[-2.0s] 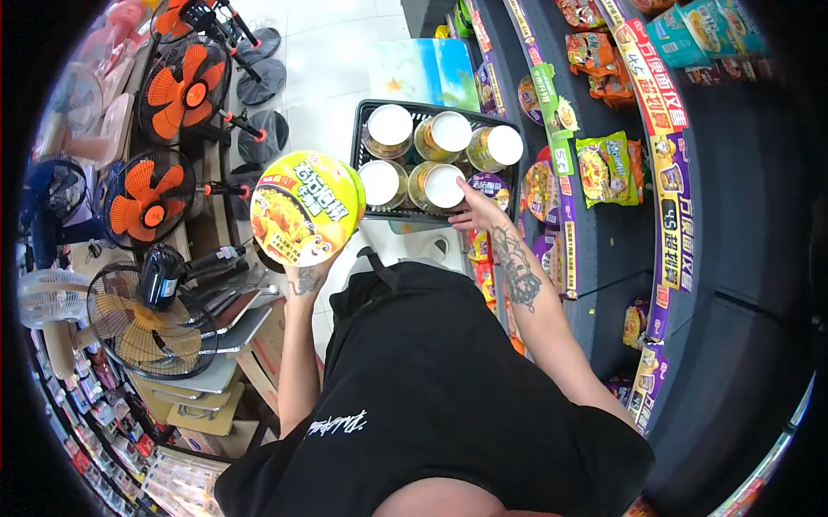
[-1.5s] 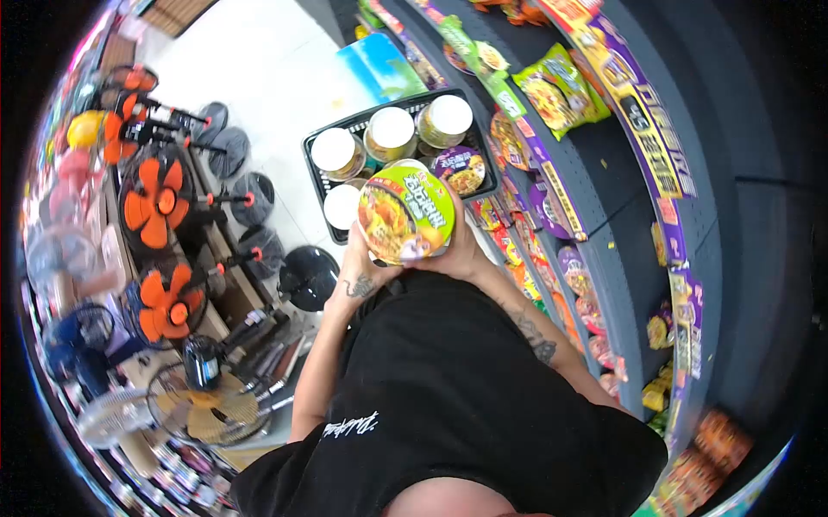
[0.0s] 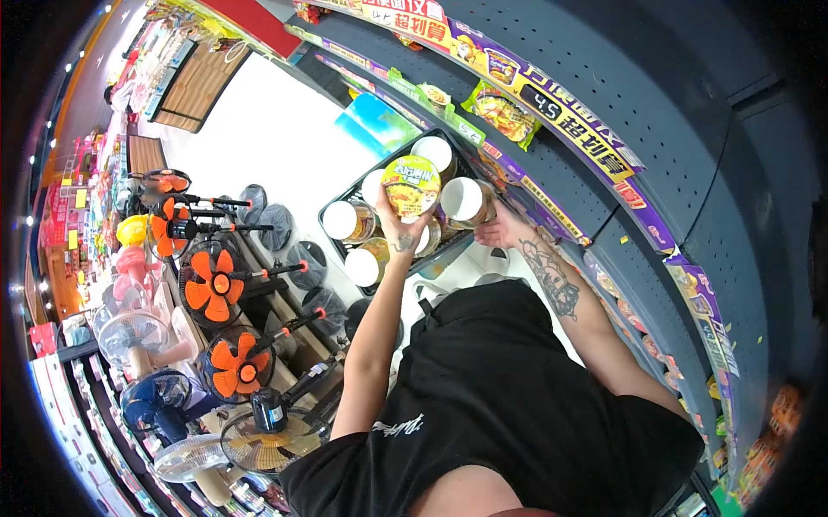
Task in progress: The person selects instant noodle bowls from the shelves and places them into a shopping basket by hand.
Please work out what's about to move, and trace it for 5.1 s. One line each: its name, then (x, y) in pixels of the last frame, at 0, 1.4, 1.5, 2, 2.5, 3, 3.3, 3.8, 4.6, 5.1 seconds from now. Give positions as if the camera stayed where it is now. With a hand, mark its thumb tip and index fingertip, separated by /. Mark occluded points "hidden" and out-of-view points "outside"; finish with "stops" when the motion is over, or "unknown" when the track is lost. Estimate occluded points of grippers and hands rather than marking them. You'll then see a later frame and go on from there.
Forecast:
black plastic shopping basket: (404, 209) (406, 211) (410, 212) (409, 238) (423, 255) (522, 348) (549, 410) (543, 455) (613, 469) (645, 466)
green instant noodle bowl: (410, 187) (419, 187) (419, 187) (439, 235) (461, 269) (532, 379) (538, 434) (522, 481) (602, 487) (642, 479)
green instant noodle bowl: (467, 202) (461, 207) (461, 207) (462, 267) (466, 308) (516, 412) (509, 453) (500, 483) (586, 502) (630, 501)
green instant noodle bowl: (422, 238) (422, 238) (422, 238) (406, 269) (413, 287) (494, 367) (523, 409) (535, 449) (607, 466) (638, 469)
green instant noodle bowl: (367, 264) (367, 264) (367, 264) (349, 275) (357, 278) (473, 340) (542, 388) (573, 434) (636, 448) (654, 452)
green instant noodle bowl: (376, 189) (376, 189) (376, 189) (384, 221) (410, 238) (545, 358) (570, 429) (556, 481) (627, 484) (661, 472)
green instant noodle bowl: (433, 156) (433, 156) (433, 156) (460, 207) (487, 248) (562, 387) (551, 451) (516, 497) (598, 501) (644, 488)
left hand: (431, 209)/(380, 185) (336, 270)/(330, 273) (334, 265)/(336, 271) (333, 232)/(339, 241) (347, 226)/(348, 230) (510, 290)/(504, 282) (591, 364)/(587, 346) (601, 449)/(601, 435) (657, 447)/(655, 436) (679, 434)/(676, 426)
right hand: (493, 195)/(477, 226) (470, 177)/(479, 172) (472, 179)/(479, 179) (475, 230)/(490, 227) (500, 271)/(509, 274) (553, 416)/(541, 412) (527, 471)/(520, 463) (490, 492)/(484, 482) (577, 511)/(573, 504) (628, 503)/(623, 499)

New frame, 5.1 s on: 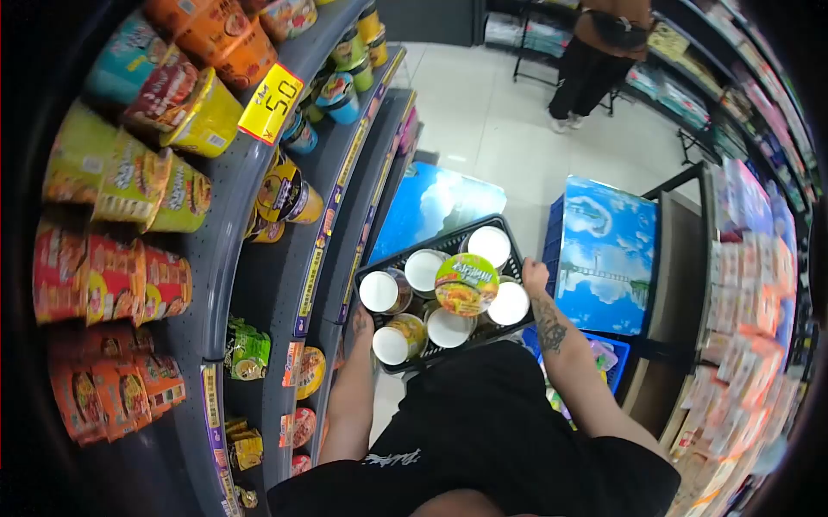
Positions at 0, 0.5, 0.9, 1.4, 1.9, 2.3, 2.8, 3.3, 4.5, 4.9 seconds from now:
black plastic shopping basket: (444, 295) (437, 265) (435, 257) (416, 271) stops
green instant noodle bowl: (466, 284) (467, 261) (451, 240) (441, 226) (435, 261) (469, 424) (479, 415) (474, 410) hidden hidden
green instant noodle bowl: (505, 304) (496, 238) (489, 225) (480, 263) (480, 263) (480, 263) (480, 263) hidden (458, 244) (459, 392)
green instant noodle bowl: (448, 324) (458, 301) (452, 287) (448, 275) (448, 275) (448, 275) (444, 280) (468, 311) (485, 440) hidden
green instant noodle bowl: (399, 341) (412, 324) (413, 320) stops
green instant noodle bowl: (427, 273) (417, 253) (405, 244) stops
green instant noodle bowl: (485, 249) (460, 208) (446, 194) stops
left hand: (359, 299)/(361, 300) (367, 309)/(370, 302) (362, 304)/(364, 304) (427, 389)/(439, 388) (430, 439)/(442, 427) (422, 395)/(449, 379) (449, 396)/(463, 387) (444, 387)/(451, 379) (458, 403)/(460, 388) (458, 403)/(457, 386)
right hand: (528, 258)/(528, 268) (497, 201)/(500, 210) (480, 181)/(487, 189) (454, 253)/(448, 210) (451, 288)/(437, 256) (496, 438)/(469, 423) (458, 294)/(424, 270) (511, 359)/(465, 312) (487, 254)/(456, 204) (543, 368)/(450, 321)

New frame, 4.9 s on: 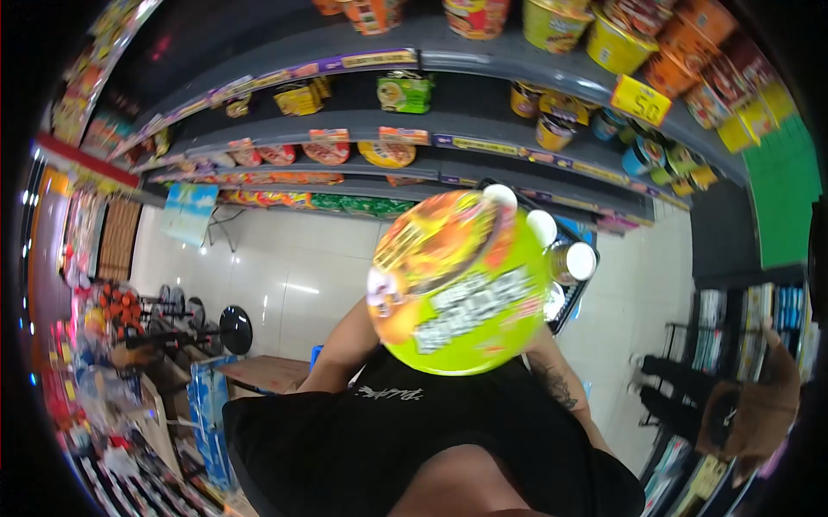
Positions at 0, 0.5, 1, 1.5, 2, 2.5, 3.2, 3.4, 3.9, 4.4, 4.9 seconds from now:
green instant noodle bowl: hidden hidden (346, 325) (273, 308) (210, 225) (213, 159) hidden hidden hidden (225, 169) (226, 173)
green instant noodle bowl: (459, 282) (464, 363) (274, 323) (186, 299) (213, 78) (257, 12) (225, 29) stops
green instant noodle bowl: hidden hidden hidden hidden hidden hidden (199, 149) (201, 152) (212, 165) (241, 82) outside
left hand: (441, 285)/(454, 282) (442, 293)/(455, 286) (364, 276)/(383, 266) (267, 264)/(285, 262) (220, 198)/(229, 199) (220, 141)/(230, 140) (197, 131)/(209, 133) (197, 132)/(209, 135) (209, 139)/(220, 145) (233, 148)/(244, 160) (231, 150)/(244, 165)
right hand: (495, 352)/(512, 267) (540, 373)/(462, 293) (354, 366)/(346, 251) (231, 300)/(240, 244) (231, 119)/(267, 60) (274, 33)/(309, 1) (242, 74)/(258, 50) (208, 163)/(221, 130) (196, 184)/(222, 143) (213, 106)/(228, 66) (259, 3)/outside

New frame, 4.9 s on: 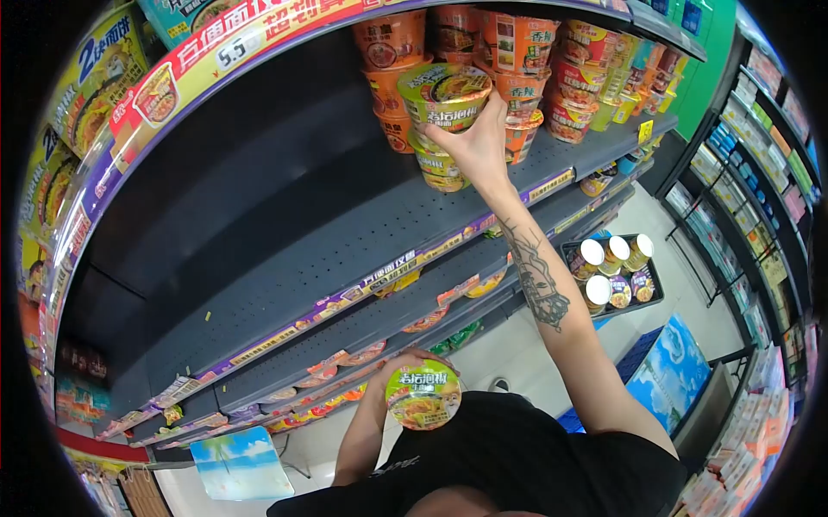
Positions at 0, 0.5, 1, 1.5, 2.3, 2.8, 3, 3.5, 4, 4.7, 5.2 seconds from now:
green instant noodle bowl: (423, 394) (419, 370) (476, 295) (497, 124) (448, 49) (449, 60) stops
green instant noodle bowl: (594, 293) (594, 293) (594, 293) (594, 293) (594, 293) (594, 293) (594, 293) (594, 293) (597, 294) (613, 283) (628, 292)
left hand: (419, 364)/(447, 368) (410, 334)/(445, 335) (441, 254)/(476, 240) (410, 139)/(412, 111) (450, 152)/(411, 116) (457, 178)/(433, 143) (506, 312)/(510, 306) (440, 408)/(433, 416) (593, 304)/(590, 281) (606, 257)/(617, 267) (605, 276)/(611, 279)
right hand: (426, 128)/(487, 85) (464, 226)/(504, 162) (481, 354)/(521, 273) (491, 196)/(559, 107) (440, 75)/(491, 43) (498, 171)/(528, 139) (533, 329)/(536, 325) (589, 482)/(583, 485) (592, 396)/(592, 400) (640, 300)/(640, 290) (663, 288)/(651, 257)

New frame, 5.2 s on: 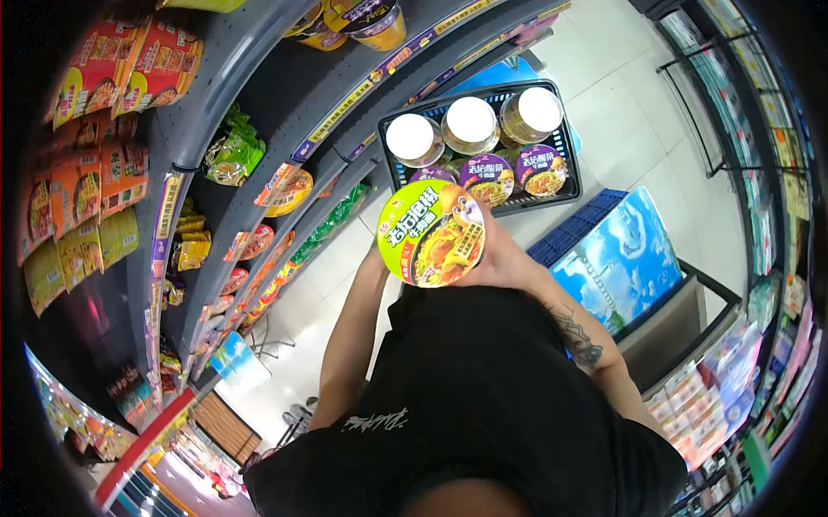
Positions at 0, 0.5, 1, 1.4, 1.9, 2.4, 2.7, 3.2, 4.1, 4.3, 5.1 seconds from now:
green instant noodle bowl: (431, 234) (395, 277) (384, 282) (409, 256) (413, 256) (416, 257) (424, 261) hidden hidden hidden hidden
green instant noodle bowl: (470, 127) (470, 127) (467, 121) (498, 154) (427, 257) (441, 306) (487, 262) (434, 283) (415, 285) (433, 274) (417, 267)
green instant noodle bowl: (532, 115) (532, 115) (532, 115) (532, 115) (532, 115) (532, 115) (532, 115) (532, 115) (542, 106) (588, 129) (480, 365)
left hand: (395, 202)/(421, 195) (360, 242)/(404, 228) (340, 253)/(380, 234) (371, 217)/(415, 207) (404, 200)/(426, 188) (428, 214)/(452, 209) (411, 210)/(442, 208) (412, 221)/(437, 213) (395, 210)/(426, 218) (423, 209)/(446, 213) (449, 232)/(467, 223)
right hand: (447, 283)/(456, 196) (465, 230)/(452, 187) (484, 146)/(473, 91) (482, 249)/(513, 156) (442, 335)/(470, 246) (443, 303)/(413, 238) (501, 272)/(515, 210) (460, 292)/(470, 232) (545, 152)/(567, 106) (581, 217)/(587, 134) (592, 387)/(501, 278)

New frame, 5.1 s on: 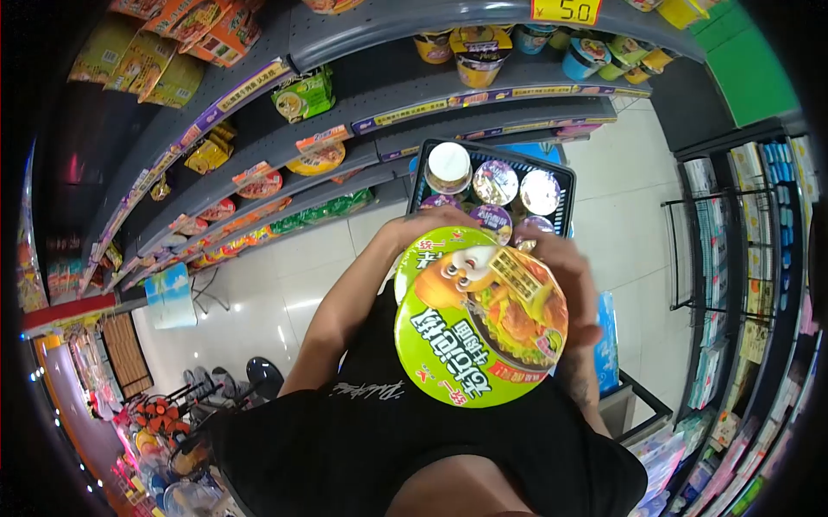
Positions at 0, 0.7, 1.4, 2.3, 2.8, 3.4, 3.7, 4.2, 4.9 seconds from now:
green instant noodle bowl: hidden hidden hidden (186, 266) (167, 267) (171, 264) (173, 262) (177, 259) (136, 272)
green instant noodle bowl: (420, 258) (363, 286) hidden hidden hidden (152, 256) (154, 251) (73, 140) (79, 124)
green instant noodle bowl: (481, 323) (373, 332) (172, 336) (119, 103) (128, 92) (132, 100) stops
left hand: (467, 235)/(480, 237) (391, 226)/(419, 236) (172, 296)/(183, 290) (172, 240)/(187, 238) (162, 220)/(175, 221) (165, 229)/(176, 229) (172, 229)/(183, 230) (169, 240)/(180, 236) (125, 247)/(138, 240)
right hand: (582, 339)/(534, 243) (430, 411)/(447, 284) (176, 358)/(155, 354) (131, 113)/(116, 99) (138, 99)/(124, 84) (138, 285)/(128, 270) (135, 273)/(125, 261) (85, 141)/(66, 140) (88, 134)/(75, 119)

